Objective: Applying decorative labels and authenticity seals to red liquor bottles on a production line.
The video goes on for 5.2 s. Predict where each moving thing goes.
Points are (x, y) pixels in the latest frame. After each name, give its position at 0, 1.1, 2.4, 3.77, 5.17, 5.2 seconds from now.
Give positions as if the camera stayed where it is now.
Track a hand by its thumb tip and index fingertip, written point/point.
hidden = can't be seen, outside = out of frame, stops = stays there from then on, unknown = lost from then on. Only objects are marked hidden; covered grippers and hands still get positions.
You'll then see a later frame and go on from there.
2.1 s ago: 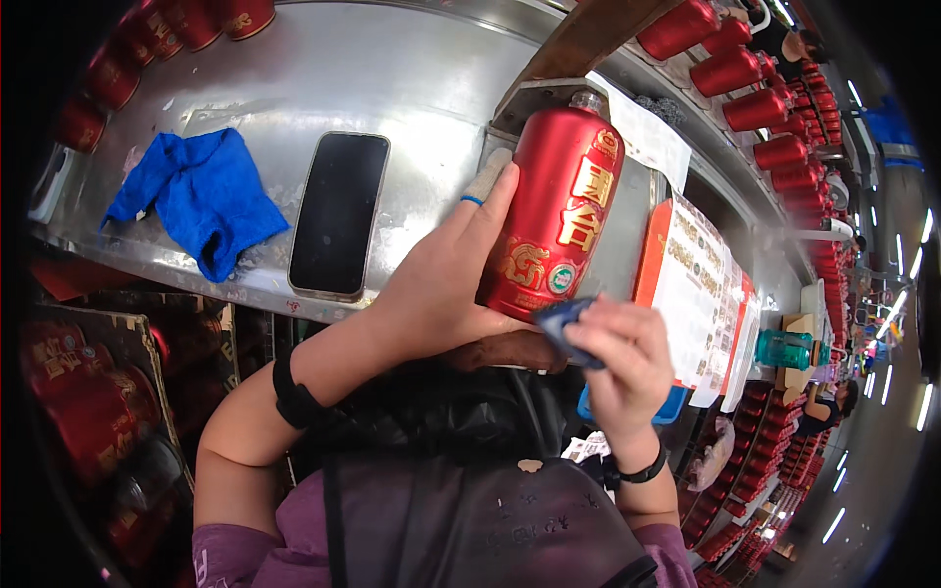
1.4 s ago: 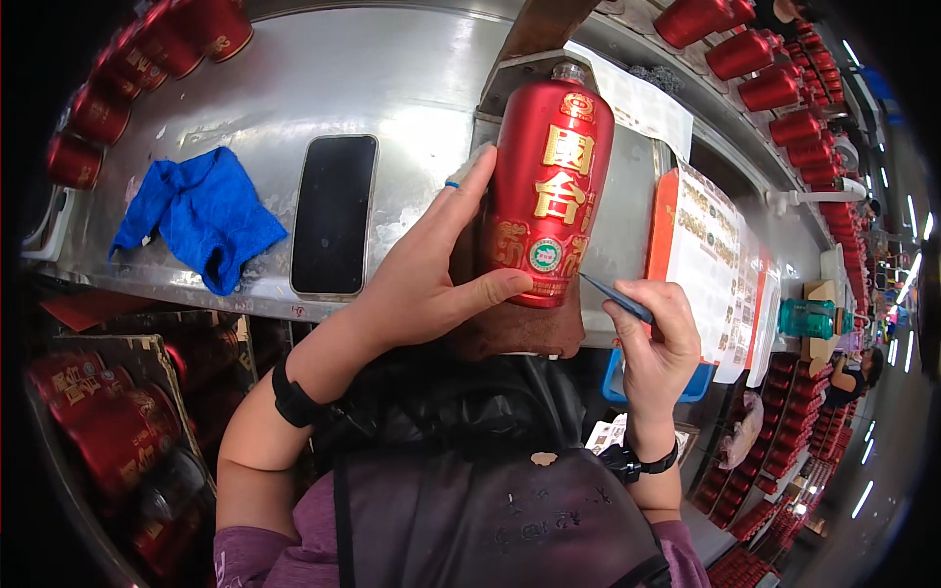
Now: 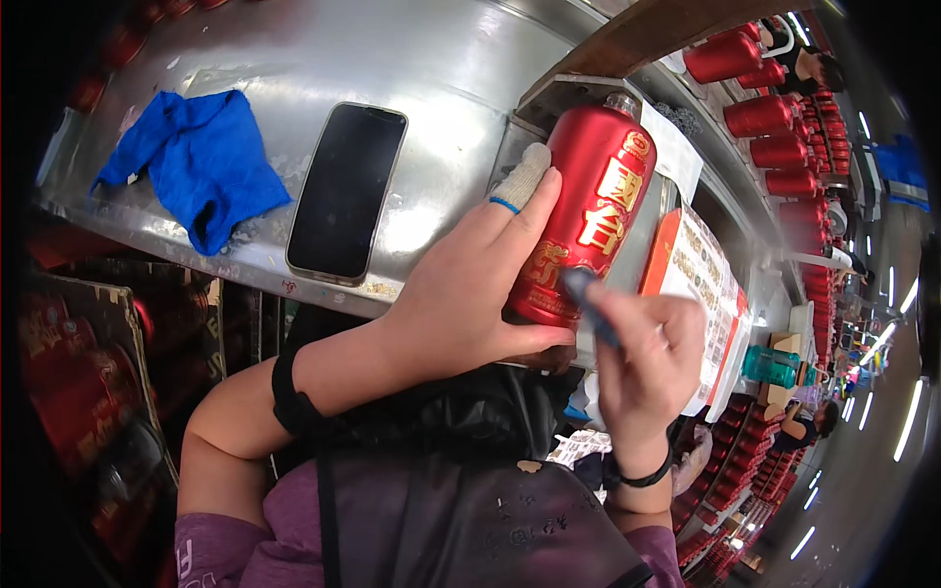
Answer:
red liquor bottle with gold characters: (588, 210) (574, 208) (568, 202) (568, 192) (580, 208) (581, 206)
dark blue scraper card: (591, 306) (603, 350) (614, 380) (569, 348) (560, 349) (558, 349)
left hand: (554, 335)/(547, 169) (529, 329)/(528, 162) (516, 326)/(523, 197) (522, 347)/(564, 311) (524, 281)/(520, 176) (523, 277)/(519, 177)
right hand: (594, 326)/(599, 284) (591, 354)/(607, 332) (620, 377)/(624, 348) (572, 333)/(572, 320) (558, 380)/(567, 343) (555, 385)/(562, 349)

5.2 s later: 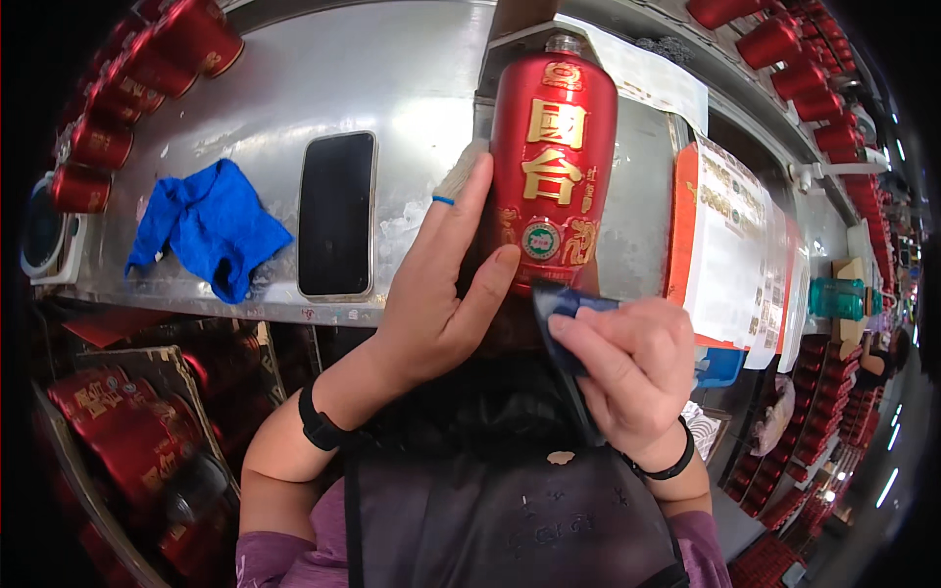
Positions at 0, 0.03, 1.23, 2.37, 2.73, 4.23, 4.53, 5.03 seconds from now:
red liquor bottle with gold characters: (551, 168) (553, 166) (557, 167) (552, 170) (552, 166) (525, 177) (528, 176) (557, 165)
dark blue scraper card: (570, 323) (569, 324) (643, 310) (656, 328) (643, 327) (659, 323) (665, 324) (649, 332)
left hand: (516, 260)/(479, 156) (513, 256)/(480, 156) (526, 267)/(488, 161) (531, 278)/(481, 166) (527, 258)/(482, 168) (398, 216)/(476, 173) (438, 255)/(448, 181) (529, 293)/(579, 206)
right hand: (580, 357)/(571, 317) (579, 363)/(567, 324) (619, 320)/(645, 296) (637, 337)/(661, 313) (631, 334)/(648, 310) (657, 324)/(669, 300) (661, 324)/(673, 299) (633, 336)/(665, 312)

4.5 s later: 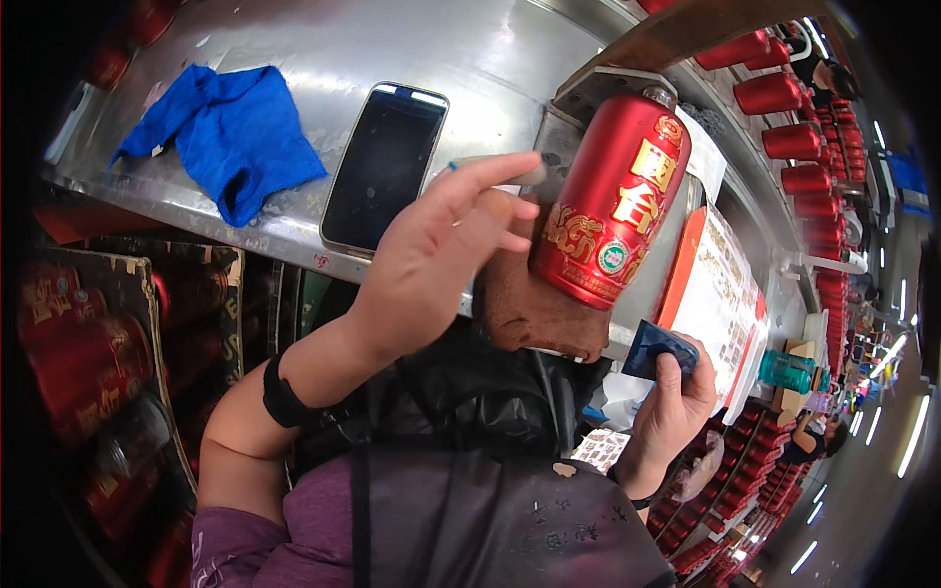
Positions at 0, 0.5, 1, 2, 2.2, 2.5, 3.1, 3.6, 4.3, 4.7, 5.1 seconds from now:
red liquor bottle with gold characters: (615, 197) (642, 198) (643, 206) (648, 201) (642, 198) (633, 195) (618, 191) stops
dark blue scraper card: (659, 354) (648, 358) (601, 354) (620, 372) stops
left hand: (518, 238)/(528, 173) (558, 299)/(637, 235) (548, 300)/(631, 241) (544, 285)/(586, 276) (537, 281)/(575, 277) (519, 278)/(553, 278) (565, 273)/(550, 144) (560, 274)/(548, 146) (561, 281)/(555, 158) (564, 274)/(547, 154) (585, 293)/(558, 154)
right hand: (656, 353)/(670, 335) (633, 358)/(666, 343) (579, 381)/(594, 355) (594, 376)/(636, 360) (598, 377)/(641, 358) (599, 374)/(641, 355) (602, 372)/(645, 354) (598, 371)/(639, 349) (604, 361)/(639, 351) stops

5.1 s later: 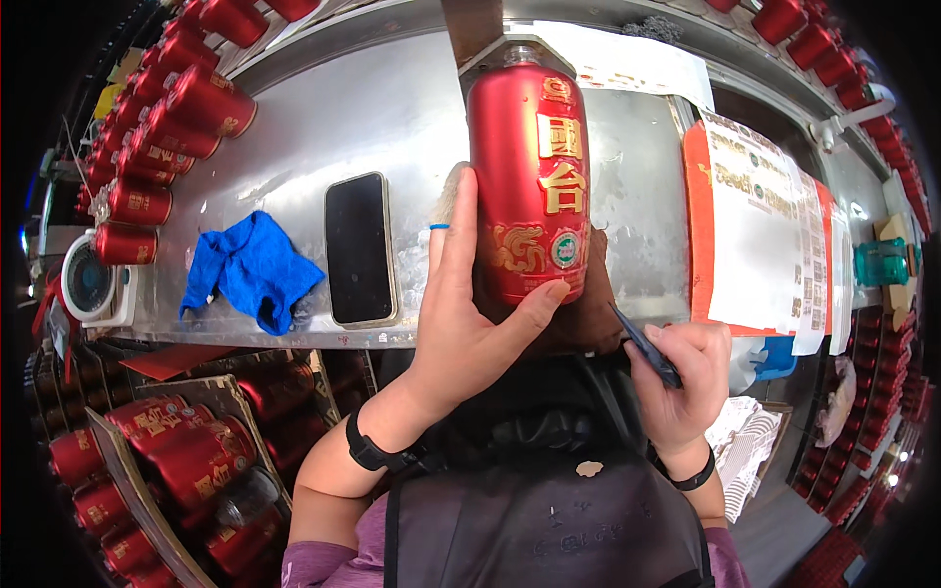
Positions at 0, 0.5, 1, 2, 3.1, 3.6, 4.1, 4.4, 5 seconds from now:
dark blue scraper card: (645, 347) (653, 346) (655, 346) (657, 348) (548, 310) (635, 297) (816, 343) hidden hidden
left hand: (557, 288)/(464, 174) (543, 270)/(463, 174) (537, 276)/(470, 179) (546, 286)/(476, 169) (518, 296)/(467, 182) (512, 305)/(465, 216) (544, 307)/(572, 258) (517, 306)/(494, 208) (518, 312)/(510, 244)
right hand: (630, 342)/(652, 330) (634, 342)/(653, 327) (636, 344)/(656, 329) (639, 347)/(661, 331) (580, 345)/(565, 320) (627, 299)/(637, 276) (842, 334)/(830, 323) (827, 367)/(811, 364) (850, 317)/(853, 317)

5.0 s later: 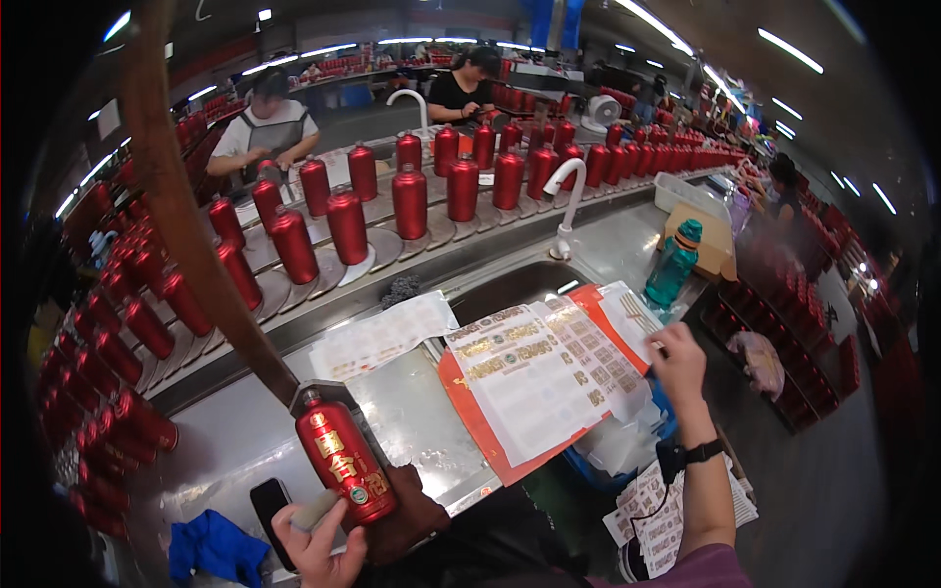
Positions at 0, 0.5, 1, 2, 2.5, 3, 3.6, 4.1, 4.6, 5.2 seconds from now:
dark blue scraper card: hidden hidden (427, 572) (436, 525) (433, 530) (427, 533) (436, 524) (442, 517) (442, 514) (448, 504)
left hand: (362, 532)/(335, 499) (421, 548)/(413, 527) (379, 551)/(372, 539) (365, 526)/(359, 525) (361, 524)/(356, 523) (361, 525)/(357, 525) (363, 523)/(357, 523) (359, 522)/(353, 520) (359, 521)/(354, 519) (373, 519)/(334, 494)
right hand: (645, 347)/(648, 344) (424, 552)/(422, 537) (394, 572)/(372, 546) (393, 509)/(402, 502) (392, 511)/(403, 506) (387, 512)/(398, 507) (398, 506)/(405, 497) (404, 496)/(413, 493) (406, 494)/(414, 491) (411, 486)/(418, 484)

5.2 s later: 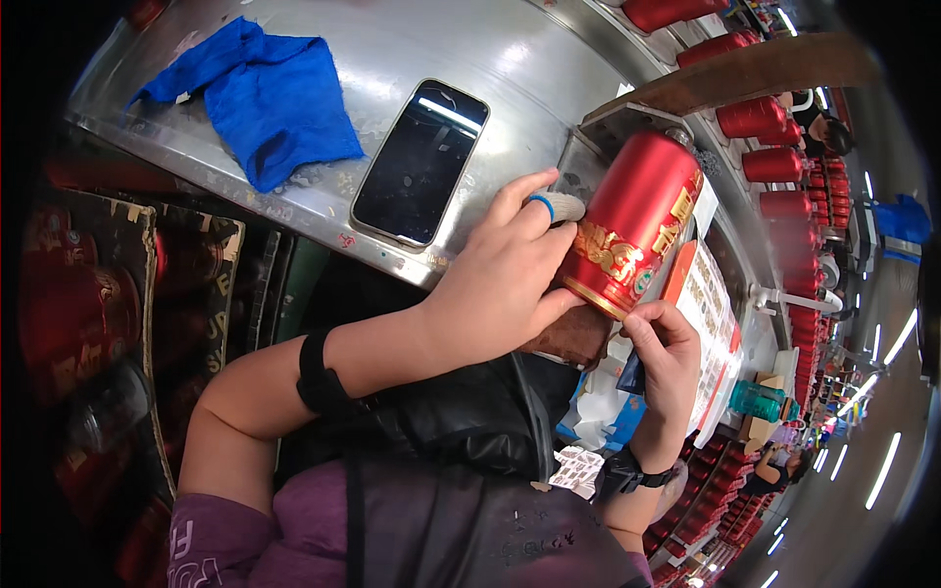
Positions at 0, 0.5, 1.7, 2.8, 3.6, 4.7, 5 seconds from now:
dark blue scraper card: (634, 370) (628, 368) (624, 361) (623, 362) (617, 363) (623, 379) (617, 380)
thin gold decal strip: (597, 300) (597, 303) (599, 309) (584, 295) hidden (578, 300) (573, 299)
left hand: (569, 297)/(571, 230) (555, 366)/(592, 346) (566, 293)/(562, 209) (556, 356)/(591, 335) (552, 343)/(588, 333) (552, 297)/(628, 226) (549, 295)/(621, 219)
right hand: (625, 316)/(626, 321) (619, 319)/(617, 322) (611, 316)/(610, 319) (612, 316)/(609, 319) (604, 312)/(599, 317) (608, 333)/(608, 334) (603, 332)/(606, 332)

